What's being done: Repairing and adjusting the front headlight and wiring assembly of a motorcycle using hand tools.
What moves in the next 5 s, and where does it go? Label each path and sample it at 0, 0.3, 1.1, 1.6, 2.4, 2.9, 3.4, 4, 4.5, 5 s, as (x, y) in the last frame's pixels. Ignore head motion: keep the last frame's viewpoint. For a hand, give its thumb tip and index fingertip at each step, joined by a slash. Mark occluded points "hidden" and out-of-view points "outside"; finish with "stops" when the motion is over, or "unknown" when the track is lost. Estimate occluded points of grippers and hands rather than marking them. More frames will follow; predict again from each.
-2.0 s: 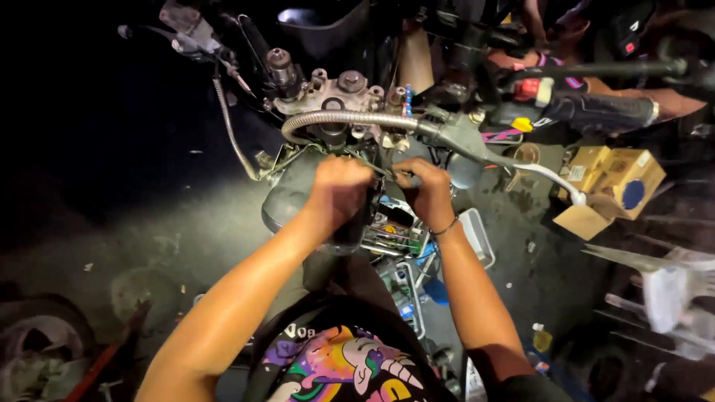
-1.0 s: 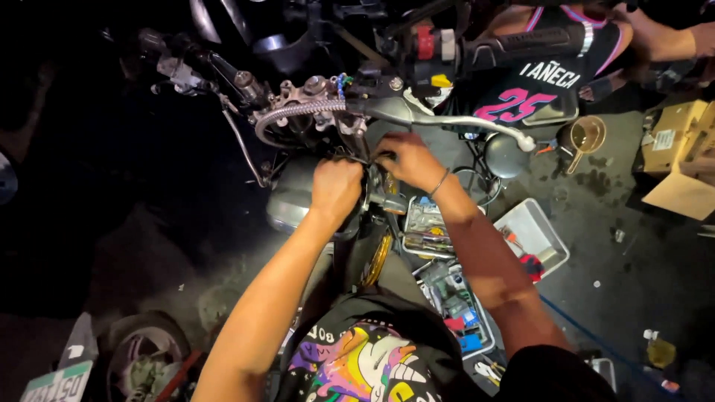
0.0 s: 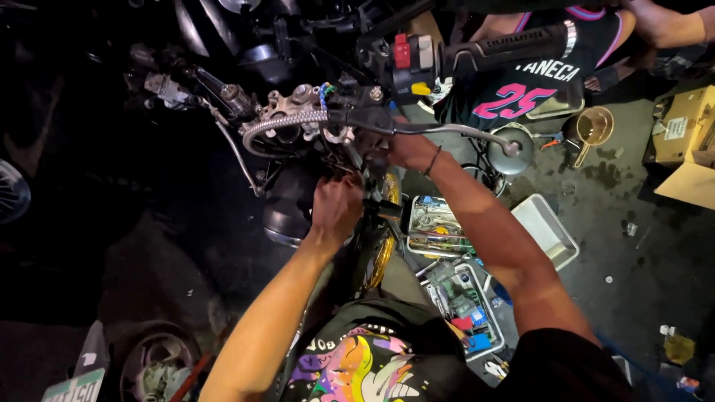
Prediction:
black round motorcycle headlight with bracket: (299, 205) (299, 205) (310, 208) (351, 222) (394, 253) (371, 256) (343, 248) (323, 225) (305, 210) (294, 213)
left hand: (348, 184)/(349, 183) (355, 194)/(358, 181) (378, 229)/(377, 229) (438, 207)/(445, 218) (388, 216)/(389, 216) (322, 218)/(321, 218) (362, 191)/(366, 184) (403, 208)/(399, 202) (362, 258)/(360, 250) (333, 166)/(330, 162)
right hand: (371, 152)/(369, 142) (378, 154)/(371, 143) (372, 162)/(370, 154) (386, 164)/(382, 160) (506, 182)/(495, 178) (485, 186)/(477, 182) (428, 180)/(425, 178) (370, 171)/(369, 170) (369, 160)/(364, 159) (363, 155)/(356, 145)

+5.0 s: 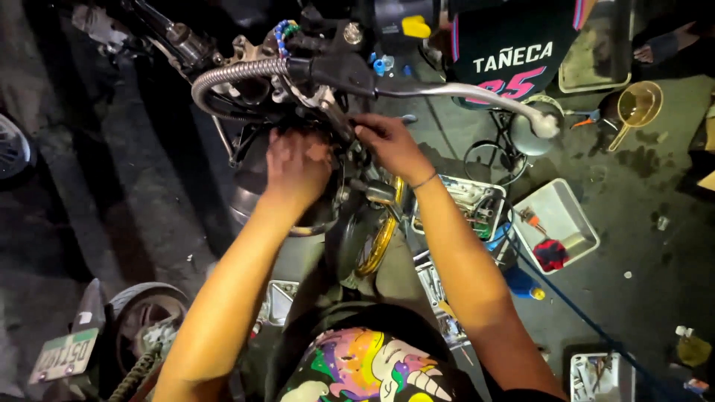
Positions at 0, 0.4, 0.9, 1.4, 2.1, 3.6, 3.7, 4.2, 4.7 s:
black round motorcycle headlight with bracket: (274, 192) (277, 188) (284, 187) (289, 198) (282, 193) (285, 189) (285, 188) (292, 192) (273, 190)
left hand: (322, 139)/(319, 134) (335, 155)/(356, 124) (324, 154)/(341, 135) (352, 175)/(347, 136) (348, 174)/(347, 137) (341, 159)/(350, 140) (338, 158)/(357, 131) (320, 158)/(311, 161) (329, 162)/(330, 141)
right hand: (357, 127)/(349, 115) (356, 134)/(351, 128) (356, 145)/(357, 123) (339, 150)/(350, 130) (357, 138)/(354, 145) (349, 164)/(356, 136) (350, 164)/(359, 135) (348, 161)/(355, 126) (349, 161)/(350, 121)

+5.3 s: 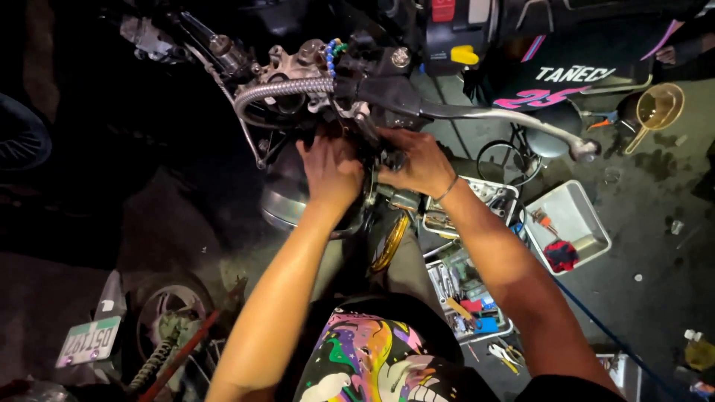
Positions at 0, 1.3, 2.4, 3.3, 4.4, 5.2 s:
left hand: (353, 162)/(344, 153) (376, 178)/(358, 157) (370, 177)/(358, 158) (372, 172)/(357, 158) (373, 176)/(357, 165) (346, 204)/(357, 193)
right hand: (370, 167)/(372, 130) (378, 173)/(381, 132) (373, 176)/(384, 145) (372, 174)/(381, 135) (370, 173)/(379, 136) (383, 175)/(393, 126)

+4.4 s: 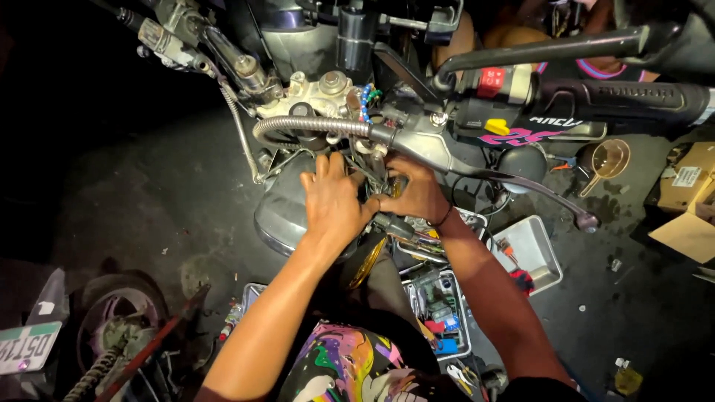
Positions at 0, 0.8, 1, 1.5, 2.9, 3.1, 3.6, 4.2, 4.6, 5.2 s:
small silver bolt: hidden hidden (351, 224) hidden hidden hidden (388, 190) (383, 189) (381, 188) (383, 193)
left hand: (374, 203)/(359, 190) (350, 231)/(361, 221) (350, 232)/(365, 217) (364, 239)/(368, 223) (358, 330)/(341, 343) (369, 314)/(366, 317) (363, 191)/(363, 187) (357, 190)/(356, 194) (360, 191)/(364, 192) (346, 205)/(346, 199)
right hand: (370, 200)/(382, 165) (381, 201)/(395, 156) (405, 198)/(417, 172) (389, 270)/(389, 256) (457, 268)/(453, 256) (448, 242)/(453, 227) (388, 194)/(394, 176) (385, 192)/(389, 186) stops

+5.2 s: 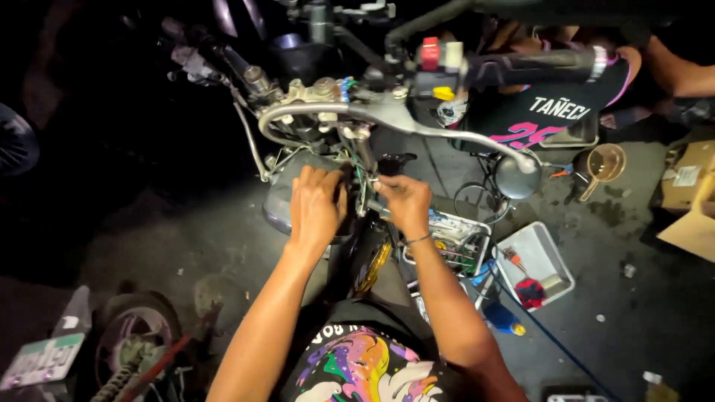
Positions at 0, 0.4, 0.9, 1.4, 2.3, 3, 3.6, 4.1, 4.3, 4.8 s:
black round motorcycle headlight with bracket: (297, 199) (275, 191) (258, 187) (265, 186) (294, 193) (294, 199) (292, 201) (293, 198) (294, 196) (294, 204)
left hand: (341, 189)/(341, 184) (338, 199)/(338, 194) (334, 179)/(334, 189) (342, 182)/(345, 184) (373, 186)/(371, 186) (351, 180)/(349, 181) (344, 181)/(342, 180) (346, 180)/(335, 175) (348, 181)/(338, 176) (357, 180)/(353, 176)
right hand: (377, 181)/(382, 175) (379, 186)/(387, 176) (363, 191)/(383, 179) (372, 194)/(381, 182) (371, 200)/(380, 187) (359, 196)/(359, 190) (351, 200)/(354, 192) (355, 202)/(355, 195) (356, 198)/(356, 192) (350, 209)/(359, 186)

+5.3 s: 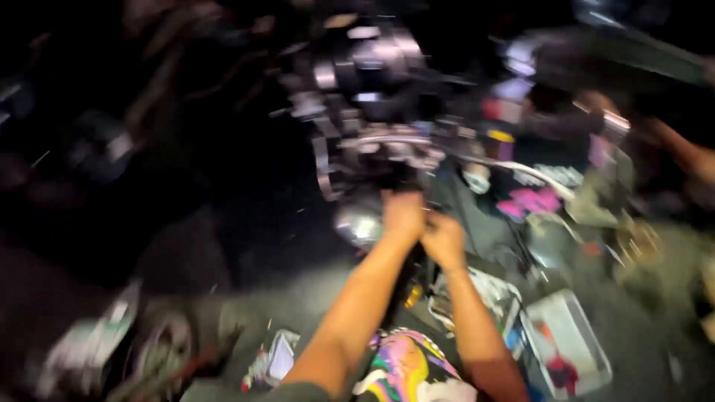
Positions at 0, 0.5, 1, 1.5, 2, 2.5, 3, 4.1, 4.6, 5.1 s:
left hand: (419, 209)/(418, 210) (418, 200)/(421, 207) (420, 196)/(422, 203) (422, 198)/(423, 204) (422, 198)/(424, 203) (420, 200)/(422, 204) (418, 201)/(419, 204) (415, 209)/(416, 206) (415, 193)/(418, 202) (417, 193)/(418, 205)
right hand: (414, 222)/(420, 213) (420, 218)/(426, 208) (419, 216)/(424, 206) (419, 215)/(425, 205) (421, 216)/(427, 206) (418, 217)/(423, 207) (420, 221)/(427, 208) (420, 217)/(429, 207) (429, 205)/(430, 203) (430, 208)/(431, 205)

